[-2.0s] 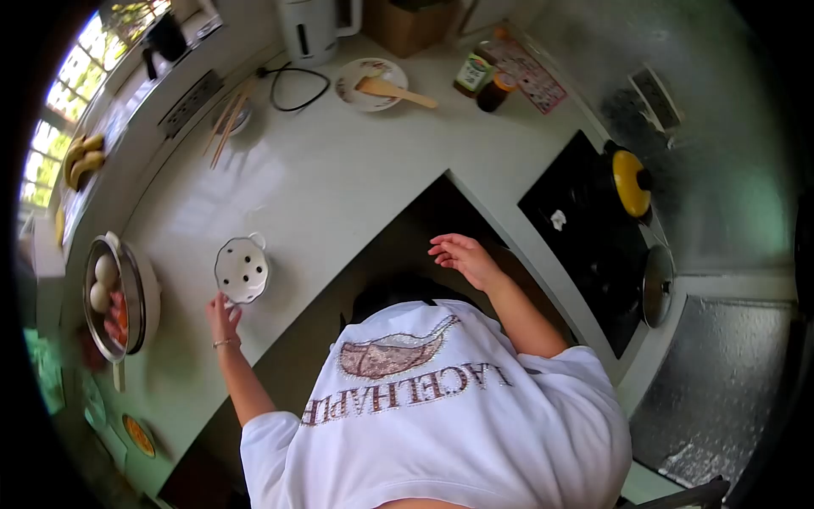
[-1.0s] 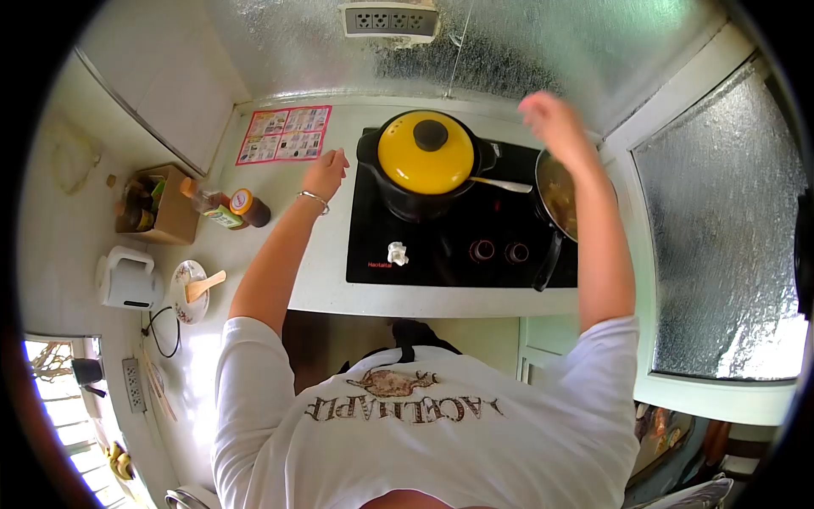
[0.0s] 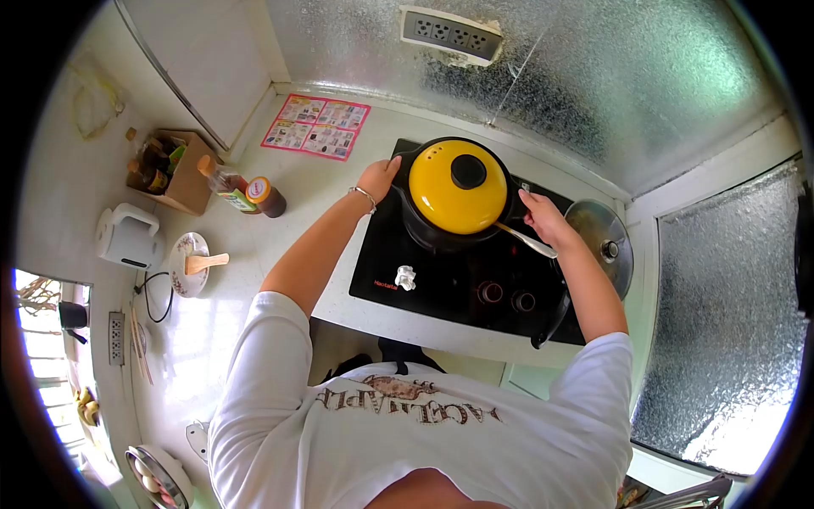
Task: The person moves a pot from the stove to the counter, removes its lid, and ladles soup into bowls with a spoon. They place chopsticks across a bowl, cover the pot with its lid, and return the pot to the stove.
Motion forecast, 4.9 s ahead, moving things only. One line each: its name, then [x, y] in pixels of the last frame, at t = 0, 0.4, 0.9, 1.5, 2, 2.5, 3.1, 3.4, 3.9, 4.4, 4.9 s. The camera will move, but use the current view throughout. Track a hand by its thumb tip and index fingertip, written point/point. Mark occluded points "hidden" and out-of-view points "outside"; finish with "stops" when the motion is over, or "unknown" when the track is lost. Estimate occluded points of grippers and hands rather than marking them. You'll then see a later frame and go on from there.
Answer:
black two-handled pot: [454, 200] [454, 197] [293, 233] [207, 494] [228, 504] [218, 487] stops
yellow pot lid with black knob: [458, 186] [459, 182] [274, 238] outside outside [212, 501] [208, 499] outside [206, 504] outside outside
metal ladle: [523, 238] [537, 229] [444, 242] outside [235, 500] [229, 481] [226, 476] [224, 488] stops
left hand: [401, 157]/[395, 173] [395, 158]/[393, 172] [194, 264]/[218, 275] outside outside outside outside outside [205, 500]/[198, 504] outside outside
right hand: [522, 190]/[521, 204] [527, 181]/[521, 192] [383, 148]/[380, 157] [182, 468]/[190, 470] [207, 490]/[213, 490] [199, 472]/[206, 471] [194, 468]/[203, 466] [200, 472]/[208, 472] [216, 459]/[222, 458] [217, 457]/[223, 456] [221, 482]/[226, 481]

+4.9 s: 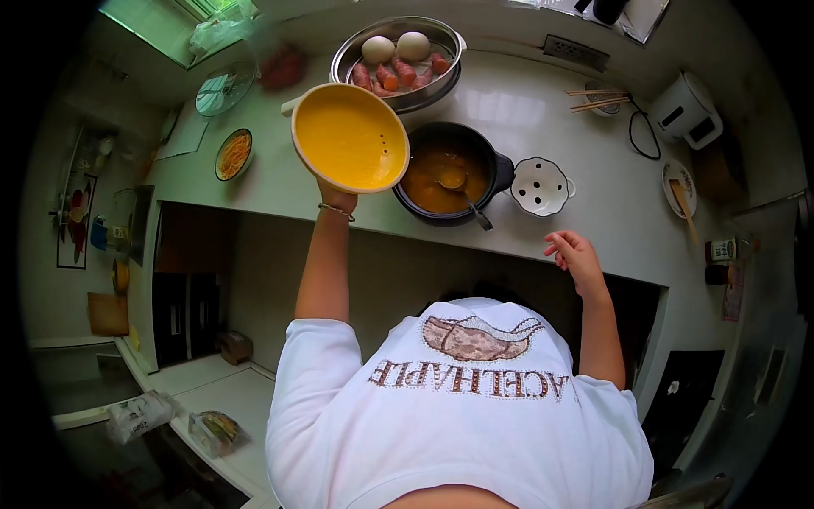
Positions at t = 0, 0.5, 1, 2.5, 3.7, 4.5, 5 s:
yellow pot lid with black knob: [350, 137] [324, 159] [298, 207] [326, 145] [327, 144] [327, 158] [328, 157]
left hand: [322, 150]/[340, 135] [311, 178]/[327, 157] [296, 219]/[306, 208] [314, 152]/[327, 151] [306, 163]/[326, 162] [301, 178]/[303, 173] [276, 192]/[275, 190]
right hand: [557, 236]/[548, 240] [531, 248]/[524, 253] [515, 246]/[507, 250] [333, 156]/[335, 165] [331, 160]/[332, 167] [332, 186]/[339, 185] [447, 187]/[463, 189]

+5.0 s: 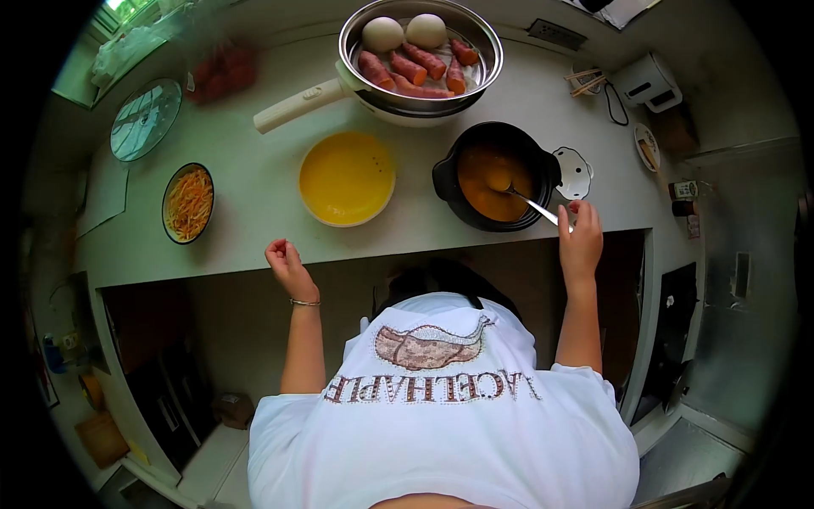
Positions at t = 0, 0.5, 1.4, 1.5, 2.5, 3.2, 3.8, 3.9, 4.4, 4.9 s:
metal ladle: [529, 202] [523, 173] [513, 187] [515, 182] [529, 186] [529, 186] [529, 186] [529, 186] [518, 181] [538, 160]
white polka-dot bowl: [572, 173] [572, 173] [572, 173] [572, 173] [610, 217] [572, 237] [481, 241] [449, 235] [409, 228] [409, 234]
left hand: [293, 243]/[287, 240] [382, 229]/[378, 219] [554, 253]/[552, 247] [566, 243]/[560, 237] [612, 236]/[613, 227] [581, 230]/[571, 214] [441, 265]/[464, 276] [407, 271]/[429, 265] [384, 270]/[399, 271] [383, 277]/[395, 281]
right hand: [564, 207]/[575, 207] [554, 194]/[556, 190] [555, 200]/[553, 195] [556, 201]/[552, 194] [645, 192]/[642, 183] [620, 202]/[590, 185] [551, 154]/[544, 153] [581, 152]/[586, 153] [549, 183]/[554, 184] [565, 176]/[562, 169]

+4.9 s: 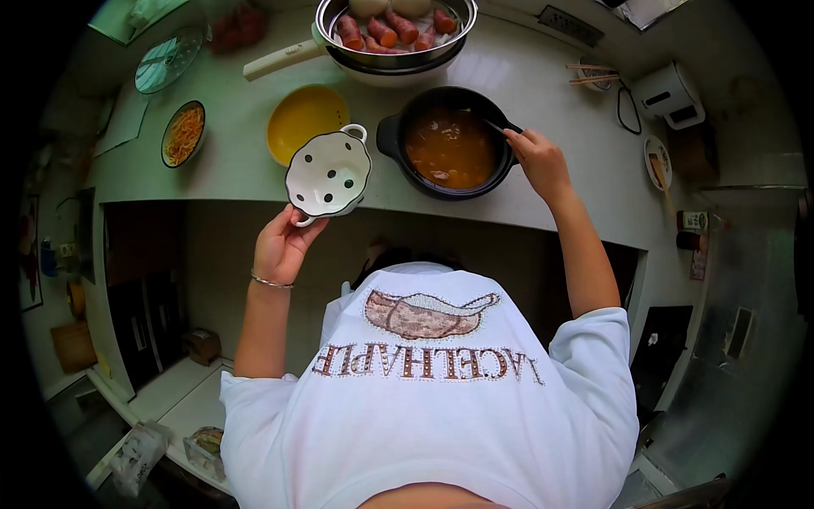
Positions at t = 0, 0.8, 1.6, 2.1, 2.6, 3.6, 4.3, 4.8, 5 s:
metal ladle: [496, 129] [487, 143] [465, 172] [487, 163] [519, 141] [508, 119] [477, 165] [470, 169] [478, 163]
white polka-dot bowl: [328, 174] [329, 165] [368, 129] [381, 118] [406, 117] [396, 122] [378, 124] [378, 116] [381, 114]
left hand: [291, 207]/[298, 213] [292, 199]/[298, 209] [322, 159]/[326, 172] [332, 143]/[333, 156] [364, 133]/[365, 146] [349, 139]/[352, 150] [330, 146]/[329, 160] [330, 141]/[333, 149] [333, 139]/[333, 147]
right hand: [514, 144]/[512, 135] [513, 152]/[510, 148] [502, 179]/[496, 181] [534, 178]/[529, 183] [584, 162]/[578, 166] [565, 162]/[552, 155] [507, 171]/[501, 176] [510, 178]/[507, 183] [524, 177]/[520, 182]

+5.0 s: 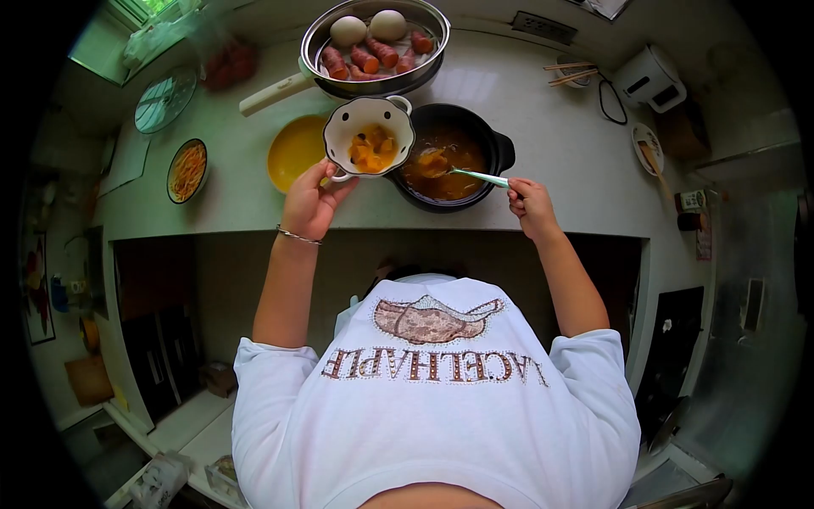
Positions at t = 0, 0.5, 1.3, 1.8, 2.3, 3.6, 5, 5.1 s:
metal ladle: [468, 173] [501, 148] [454, 125] [484, 147] [456, 175] [496, 142] [505, 130] [488, 141]
white polka-dot bowl: [369, 136] [381, 137] [405, 140] [352, 136] [343, 139] [401, 142] [376, 145] [370, 145]
left hand: [328, 164]/[328, 171] [341, 156]/[346, 161] [361, 157]/[360, 168] [315, 168]/[315, 177] [304, 171]/[307, 176] [361, 154]/[365, 162] [334, 169]/[334, 179] [329, 171]/[328, 181]
right hand: [512, 180]/[509, 185] [563, 161]/[553, 164] [509, 163]/[504, 146] [520, 164]/[513, 165] [482, 173]/[475, 177] [560, 154]/[550, 156] [550, 168]/[544, 161] [526, 168]/[523, 159]

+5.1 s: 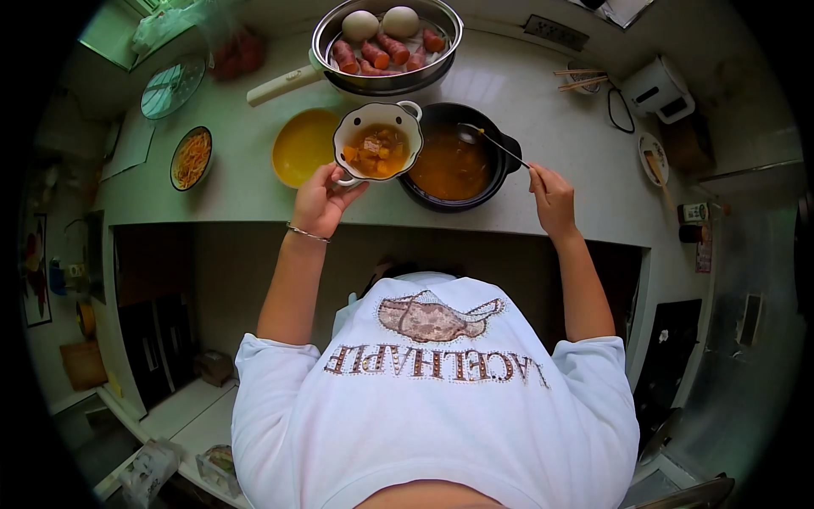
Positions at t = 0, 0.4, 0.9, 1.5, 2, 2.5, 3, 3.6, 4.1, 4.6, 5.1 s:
metal ladle: [496, 144] [493, 155] [469, 185] [483, 175] [506, 149] [459, 139] [496, 127] [488, 152] [460, 180] [462, 182] [483, 174]
white polka-dot bowl: [378, 141] [373, 141] [372, 139] [383, 137] [406, 138] [426, 140] [411, 138] [364, 136] [368, 136] [381, 132] [388, 132]
left hand: [336, 166]/[334, 175] [330, 165]/[330, 174] [328, 165]/[328, 173] [338, 160]/[338, 166] [366, 154]/[368, 162] [378, 153]/[384, 161] [364, 155]/[366, 164] [321, 162]/[322, 171] [325, 163]/[327, 168] [335, 155]/[338, 162] [342, 152]/[346, 160]
right hand: [533, 172]/[531, 163] [520, 170]/[517, 164] [500, 183]/[496, 186] [527, 181]/[526, 186] [569, 157]/[571, 168] [509, 185]/[502, 164] [556, 165]/[543, 156] [510, 164]/[507, 163] [488, 181]/[483, 183] [503, 189]/[498, 194] [529, 189]/[527, 193]

